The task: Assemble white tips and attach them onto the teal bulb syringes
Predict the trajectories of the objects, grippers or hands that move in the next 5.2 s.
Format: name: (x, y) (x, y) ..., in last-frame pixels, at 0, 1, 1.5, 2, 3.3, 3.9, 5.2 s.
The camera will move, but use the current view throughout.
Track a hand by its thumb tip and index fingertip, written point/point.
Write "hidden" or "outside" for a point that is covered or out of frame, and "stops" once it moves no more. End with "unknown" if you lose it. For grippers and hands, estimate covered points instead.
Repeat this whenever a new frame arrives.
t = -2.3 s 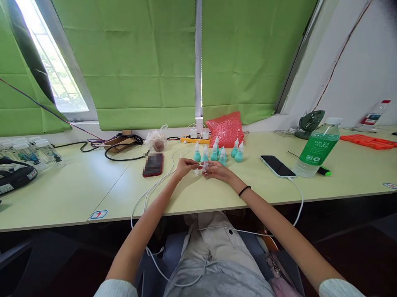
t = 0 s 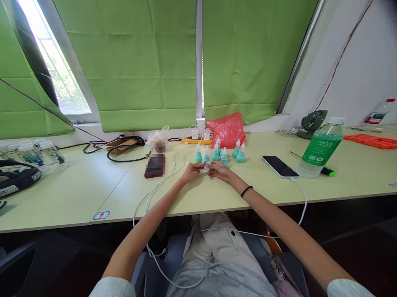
teal bulb: hidden hidden hidden hidden (234, 146) (200, 173) (206, 173)
clear plastic connector: (207, 167) (205, 166) (203, 166) (198, 166) (189, 155) (187, 159) (198, 171)
left hand: (205, 166)/(207, 163) (206, 166)/(208, 165) (203, 164)/(204, 165) (202, 163)/(203, 163) (194, 157)/(194, 153) (189, 158)/(187, 156) (196, 170)/(200, 169)
right hand: (208, 163)/(204, 162) (206, 170)/(203, 163) (204, 170)/(201, 162) (234, 149)/(234, 149) (229, 155)/(235, 149) (202, 177)/(201, 169) (206, 174)/(203, 173)

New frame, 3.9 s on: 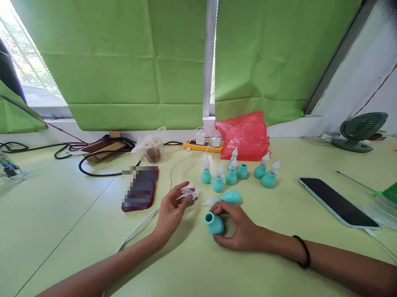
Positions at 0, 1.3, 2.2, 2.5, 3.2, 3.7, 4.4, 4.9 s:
teal bulb: (215, 224) (225, 223) (206, 221) (182, 208) (187, 214) (188, 217) (190, 219) (190, 220)
clear plastic connector: (190, 193) (210, 222) (194, 211) (182, 191) (195, 204) (198, 208) (200, 212) (200, 213)
white tip: hidden (199, 191) (199, 191) (198, 192) (203, 187) (202, 199) (204, 204) (203, 206)
left hand: (194, 194)/(191, 184) (208, 224)/(215, 218) (200, 214)/(198, 210) (189, 193)/(188, 193) (201, 209)/(199, 207) (201, 210)/(203, 215) (205, 214)/(205, 218) (205, 214)/(209, 213)
right hand: (218, 233)/(216, 217) (224, 223)/(219, 223) (219, 221)/(211, 204) (208, 201)/(203, 198) (203, 192)/(202, 188) (204, 204)/(203, 200) (207, 208)/(203, 207) (207, 210)/(204, 210)

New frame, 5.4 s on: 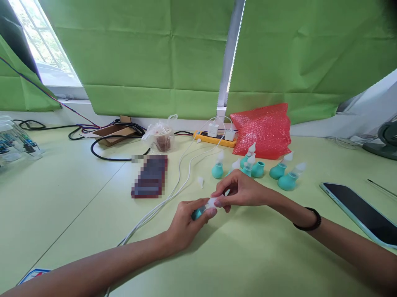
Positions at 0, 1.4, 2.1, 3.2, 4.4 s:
teal bulb: (198, 214) (203, 168) stops
clear plastic connector: (208, 205) (204, 159) stops
white tip: (214, 202) (204, 152) stops
white tip: (201, 181) hidden (211, 200) (207, 199) (218, 206)
teal bulb syringe with white tip: hidden hidden (253, 195) (261, 178) (264, 180)
left hand: (215, 208)/(220, 209) (198, 202)/(200, 182) (206, 211)/(219, 199) (209, 204)/(211, 200) (219, 216)/(225, 203)
right hand: (215, 207)/(210, 204) (208, 191)/(202, 189) (248, 195)/(239, 187) (247, 196)/(247, 195) (225, 209)/(227, 209)

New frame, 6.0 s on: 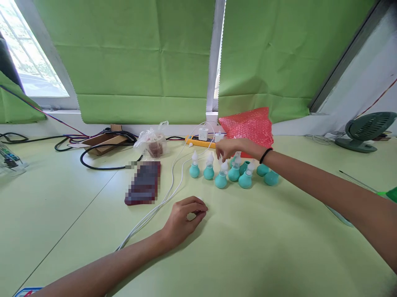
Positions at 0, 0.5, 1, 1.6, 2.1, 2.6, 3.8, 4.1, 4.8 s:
clear plastic connector: (220, 158) (221, 198) (210, 209) stops
left hand: (204, 211)/(210, 214) (205, 209)/(206, 209) (206, 206)/(207, 205) (206, 207)/(208, 203) (207, 209)/(210, 204) (206, 208)/(209, 206) (206, 210)/(217, 201) stops
right hand: (226, 161)/(220, 159) (226, 201)/(222, 197) (208, 214)/(204, 212) (208, 213)/(205, 206) (209, 214)/(207, 208) (210, 213)/(207, 206) (209, 214)/(211, 211) (208, 213)/(211, 212) (209, 211)/(211, 211)

